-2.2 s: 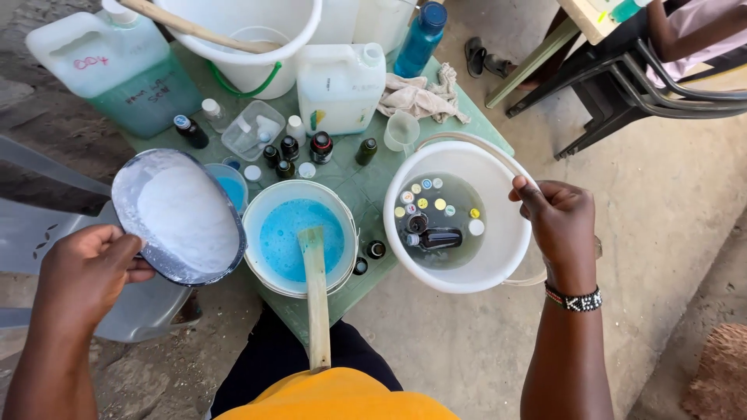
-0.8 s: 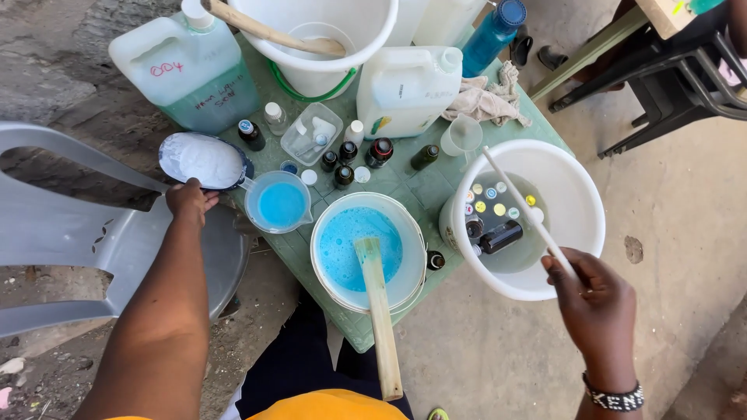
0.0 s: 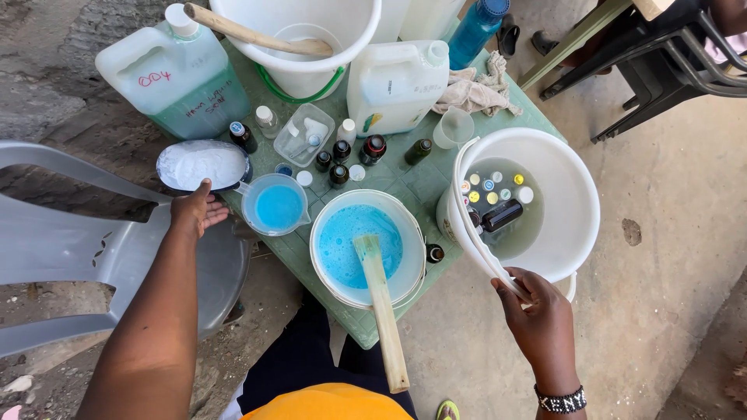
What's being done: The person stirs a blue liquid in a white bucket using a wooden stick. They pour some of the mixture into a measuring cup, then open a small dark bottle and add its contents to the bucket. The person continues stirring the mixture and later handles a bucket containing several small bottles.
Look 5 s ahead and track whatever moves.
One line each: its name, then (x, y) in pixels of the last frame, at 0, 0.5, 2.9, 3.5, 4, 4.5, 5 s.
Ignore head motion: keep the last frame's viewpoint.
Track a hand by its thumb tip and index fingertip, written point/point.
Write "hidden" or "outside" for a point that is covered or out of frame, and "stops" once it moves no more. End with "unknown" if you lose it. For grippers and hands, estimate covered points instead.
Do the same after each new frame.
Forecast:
tub of white powder: (203, 167) (215, 145) stops
larger dark brown bottle: (502, 215) (502, 215) (528, 202) (529, 211) (535, 215) (519, 212) (526, 206)
left hand: (210, 179)/(214, 198) (204, 111)/(129, 34) (207, 165)/(185, 164) (480, 235)/(495, 219) (505, 223)/(514, 207) stops
right hand: (497, 286)/(502, 273) (492, 287)/(497, 275) (535, 222)/(526, 207) (512, 207)/(523, 203) (574, 193)/(556, 238) (558, 198)/(552, 230) (558, 190)/(558, 228)

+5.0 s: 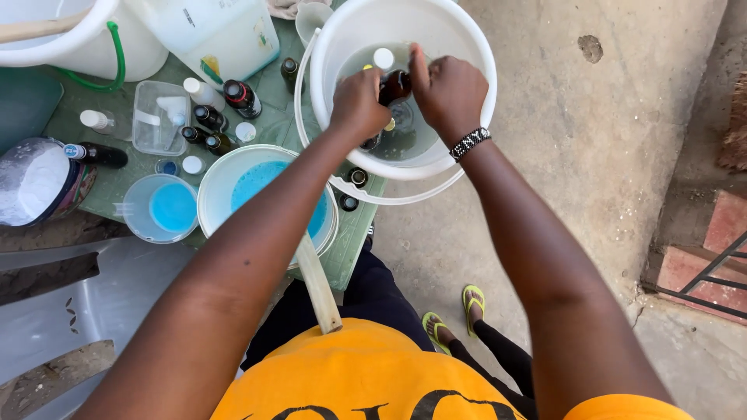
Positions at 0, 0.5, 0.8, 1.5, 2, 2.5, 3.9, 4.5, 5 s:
larger dark brown bottle: (394, 85) (393, 91) (395, 86) (406, 91) (397, 73) (406, 100) stops
small uncapped dark bottle: (371, 141) (371, 141) (371, 141) hidden hidden hidden (388, 87) (338, 133) (138, 160)
small vial with pale cap: hidden hidden hidden hidden hidden hidden (429, 93) (421, 119) (355, 219)
left hand: (383, 112)/(390, 90) (378, 123)/(390, 109) (378, 122)/(389, 74) (378, 119)/(375, 110) (395, 121)/(390, 96) (365, 100)/(373, 87) (376, 113)/(370, 102) (349, 149)/(337, 121) (182, 180)/(141, 161)
right hand: (413, 49)/(436, 93) (417, 60)/(436, 94) (421, 57)/(437, 93) (419, 72)/(432, 96) (404, 66)/(433, 95) (416, 145)/(416, 143) (401, 108)/(425, 101) (398, 122)/(421, 112) (340, 221)/(364, 209)

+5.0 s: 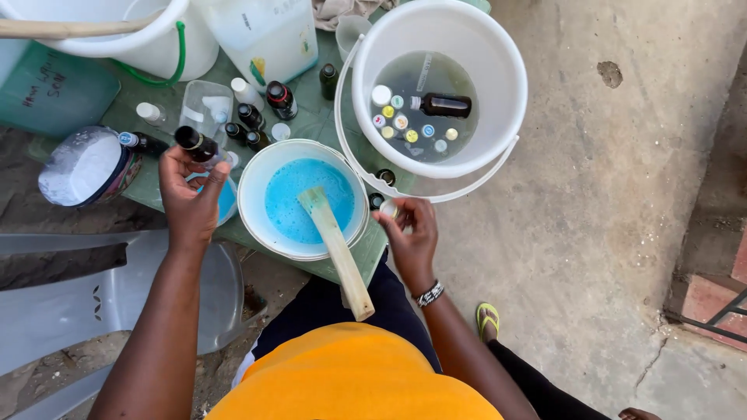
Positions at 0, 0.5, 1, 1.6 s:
small uncapped dark bottle: (196, 144) (308, 101) (331, 117) (328, 122)
small vial with pale cap: (389, 210) (377, 240) (372, 228) (370, 223)
left hand: (231, 165)/(197, 146) (310, 120)/(316, 92) (332, 130)/(328, 116) (300, 103)/(317, 89)
right hand: (374, 212)/(396, 202) (367, 239)/(382, 233) (363, 229)/(374, 222) (454, 200)/(453, 191)

